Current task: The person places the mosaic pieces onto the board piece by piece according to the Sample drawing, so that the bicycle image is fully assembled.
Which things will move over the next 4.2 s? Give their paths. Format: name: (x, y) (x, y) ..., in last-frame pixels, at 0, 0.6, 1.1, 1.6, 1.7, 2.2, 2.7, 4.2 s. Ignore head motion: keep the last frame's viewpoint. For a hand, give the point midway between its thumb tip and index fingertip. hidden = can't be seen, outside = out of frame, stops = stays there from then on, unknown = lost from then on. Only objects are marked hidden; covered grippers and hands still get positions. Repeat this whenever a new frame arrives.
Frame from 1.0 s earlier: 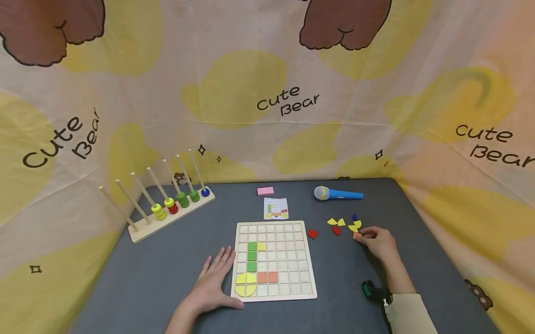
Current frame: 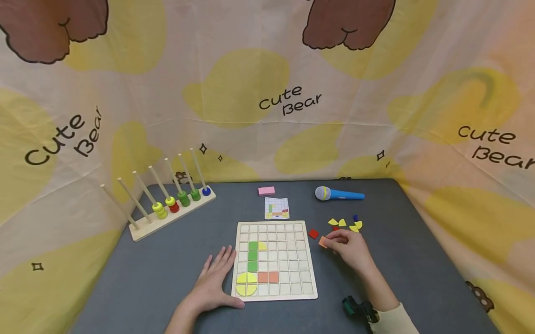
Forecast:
orange square tile: (323, 241) (290, 261) (283, 275) stops
red quarter-circle tile: (336, 228) (336, 228) (336, 228) (336, 228) (336, 228) (336, 228) hidden (321, 236)
right hand: (322, 240) (288, 260) (279, 274) (280, 277) (280, 276) (291, 257) (317, 236) (315, 240)

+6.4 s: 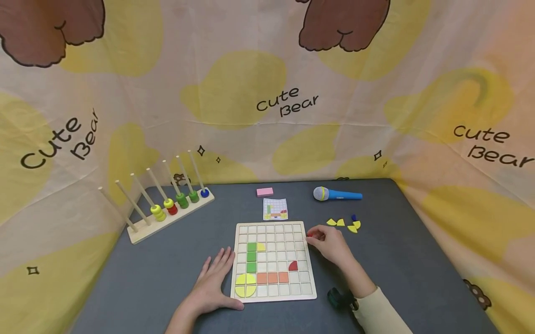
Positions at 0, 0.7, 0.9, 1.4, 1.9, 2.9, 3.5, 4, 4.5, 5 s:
red square tile: (314, 235) (313, 233) (313, 236) (314, 233) (303, 256) (303, 265) stops
right hand: (304, 238) (311, 236) (312, 237) (311, 234) (300, 254) (300, 261) (318, 236) (330, 221) (327, 224) (318, 228)

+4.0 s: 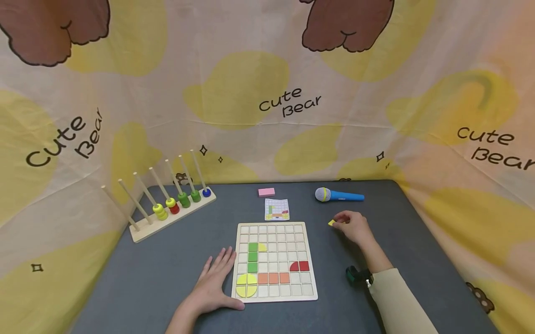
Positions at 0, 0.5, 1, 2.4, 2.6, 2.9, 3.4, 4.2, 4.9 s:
yellow quarter-circle tile: (331, 223) (333, 224) (325, 228) (295, 276) stops
right hand: (331, 222) (329, 225) (320, 229) (293, 275) (293, 276) (291, 278) (301, 256) (328, 226) (337, 228)

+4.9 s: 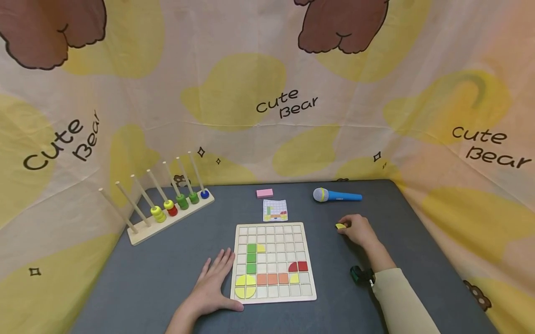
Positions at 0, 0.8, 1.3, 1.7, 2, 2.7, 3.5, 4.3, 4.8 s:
yellow quarter-circle tile: (340, 225) (320, 239) (305, 258) (302, 271) (303, 276) stops
right hand: (336, 228) (317, 241) (302, 259) (300, 273) (300, 278) (302, 281) (330, 237) (359, 226) (356, 225)

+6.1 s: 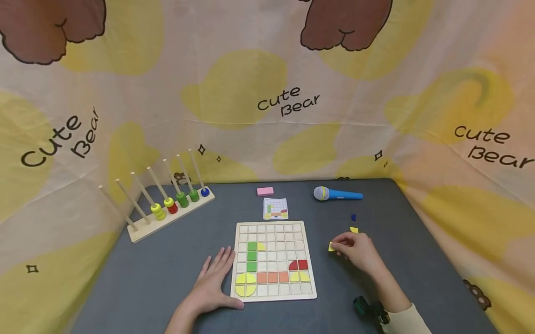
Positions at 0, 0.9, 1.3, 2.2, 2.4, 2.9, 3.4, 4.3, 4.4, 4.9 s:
yellow quarter-circle tile: (332, 247) (305, 288) stops
yellow quarter-circle tile: (354, 230) (354, 230) (354, 230) (354, 230) (354, 230) (354, 229) (352, 231) (318, 256) (314, 260) (302, 278)
right hand: (329, 246) (299, 288) (300, 288) (331, 241) (339, 234) (352, 230) (351, 233) (316, 255) (313, 259) (299, 277)

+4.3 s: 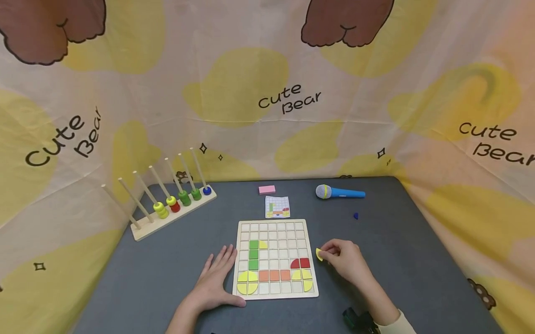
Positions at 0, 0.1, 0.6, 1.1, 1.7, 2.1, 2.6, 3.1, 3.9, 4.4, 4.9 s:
yellow quarter-circle tile: (319, 254) (315, 258) (303, 276) (297, 285) stops
right hand: (318, 254) (314, 257) (300, 276) (292, 287) (293, 288) (294, 288) (313, 252) (336, 224) (355, 218) (354, 219) (346, 220)

